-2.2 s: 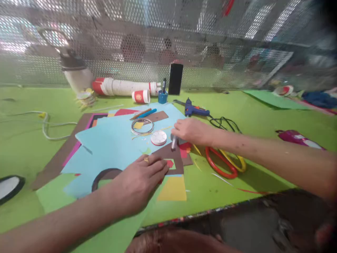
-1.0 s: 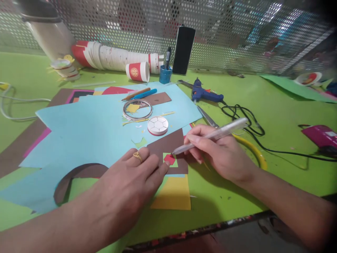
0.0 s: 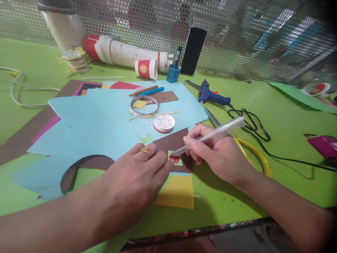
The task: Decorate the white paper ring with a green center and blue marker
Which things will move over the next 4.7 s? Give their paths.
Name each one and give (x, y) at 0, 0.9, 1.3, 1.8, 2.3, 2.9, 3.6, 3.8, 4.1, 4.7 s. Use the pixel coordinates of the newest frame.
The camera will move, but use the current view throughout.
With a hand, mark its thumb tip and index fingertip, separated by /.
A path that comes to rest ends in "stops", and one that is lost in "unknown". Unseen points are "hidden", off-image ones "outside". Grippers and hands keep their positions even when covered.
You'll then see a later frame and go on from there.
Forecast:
right hand: (184, 138)/(192, 148) (181, 140)/(188, 149) (182, 138)/(189, 148) (182, 135)/(190, 145) (181, 139)/(190, 147) (184, 135)/(191, 145) (186, 133)/(193, 143) (188, 132)/(195, 142) (187, 135)/(194, 145) (187, 137)/(193, 146)

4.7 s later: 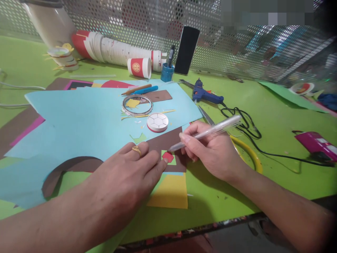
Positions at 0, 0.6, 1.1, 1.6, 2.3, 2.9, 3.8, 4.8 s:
silver pen: (205, 134) (209, 134) (211, 133) (214, 133) stops
left hand: (146, 177)/(161, 168) (146, 175)/(162, 168) (147, 174)/(163, 168) (146, 172)/(165, 168) (147, 173)/(166, 164) (146, 173)/(165, 165) (145, 172)/(164, 166) (159, 167)/(173, 165)
right hand: (179, 135)/(185, 144) (183, 134)/(189, 144) (184, 135)/(190, 144) (186, 135)/(192, 144) (185, 136)/(191, 146) (188, 138)/(194, 148) (187, 138)/(195, 150) (189, 135)/(199, 146)

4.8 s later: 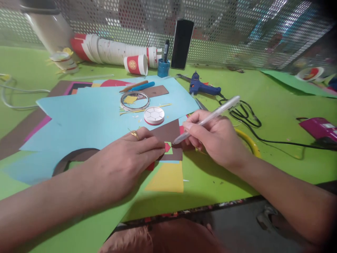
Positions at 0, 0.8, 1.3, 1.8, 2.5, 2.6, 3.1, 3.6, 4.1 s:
silver pen: (206, 121) (205, 139) (202, 142) (202, 142) (206, 144) (206, 144) (208, 144) (209, 139) (210, 140)
left hand: (154, 155)/(168, 154) (143, 146)/(165, 138) (136, 149)/(163, 138) (136, 150)/(162, 139) (142, 146)/(159, 144) (144, 146)/(160, 144) (144, 146)/(160, 144) (141, 149)/(160, 145) (141, 148)/(161, 147)
right hand: (182, 124)/(191, 133) (173, 143)/(175, 148) (170, 144)/(172, 148) (169, 145)/(171, 148) (170, 146)/(174, 149) (169, 146)/(175, 151) (171, 146)/(176, 152) (174, 144)/(178, 151) (174, 144)/(177, 151)

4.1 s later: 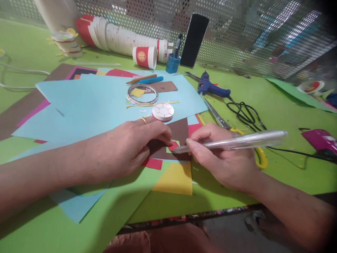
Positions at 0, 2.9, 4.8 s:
silver pen: (230, 143) (233, 133) (234, 133)
left hand: (150, 144)/(171, 146) (154, 145)/(170, 148) (162, 154)/(180, 148)
right hand: (187, 144)/(191, 152) (194, 133)/(197, 144) (194, 134)/(196, 145)

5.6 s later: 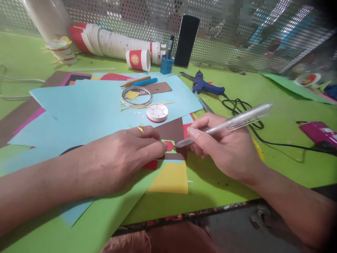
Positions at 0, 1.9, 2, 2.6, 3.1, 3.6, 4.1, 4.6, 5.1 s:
silver pen: (224, 126) (216, 135) (216, 134) (219, 132) (220, 130) (224, 127) stops
right hand: (188, 131)/(191, 140) (180, 140)/(186, 149) (181, 140)/(187, 149) (183, 138)/(188, 147) (185, 137)/(189, 146) (187, 132)/(191, 142) stops

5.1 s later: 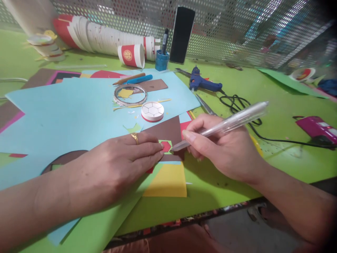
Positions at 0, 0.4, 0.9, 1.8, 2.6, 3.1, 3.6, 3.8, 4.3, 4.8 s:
silver pen: (220, 126) (217, 126) (215, 125) (217, 122) (214, 125) (214, 122) stops
left hand: (155, 163)/(168, 158) (157, 161)/(166, 163) (157, 160)/(168, 162) (154, 161)/(165, 162) (157, 162)/(165, 163) (157, 163)/(166, 165) (154, 163)/(166, 161) (153, 163)/(167, 161) (148, 158)/(164, 155) (158, 160)/(167, 153)
right hand: (182, 135)/(187, 144) (181, 134)/(187, 144) (182, 133)/(187, 143) (185, 128)/(191, 140) (182, 131)/(187, 142) (184, 126)/(191, 138) (184, 125)/(191, 137) (187, 124)/(193, 136) (190, 112)/(186, 128) (185, 116)/(185, 133)

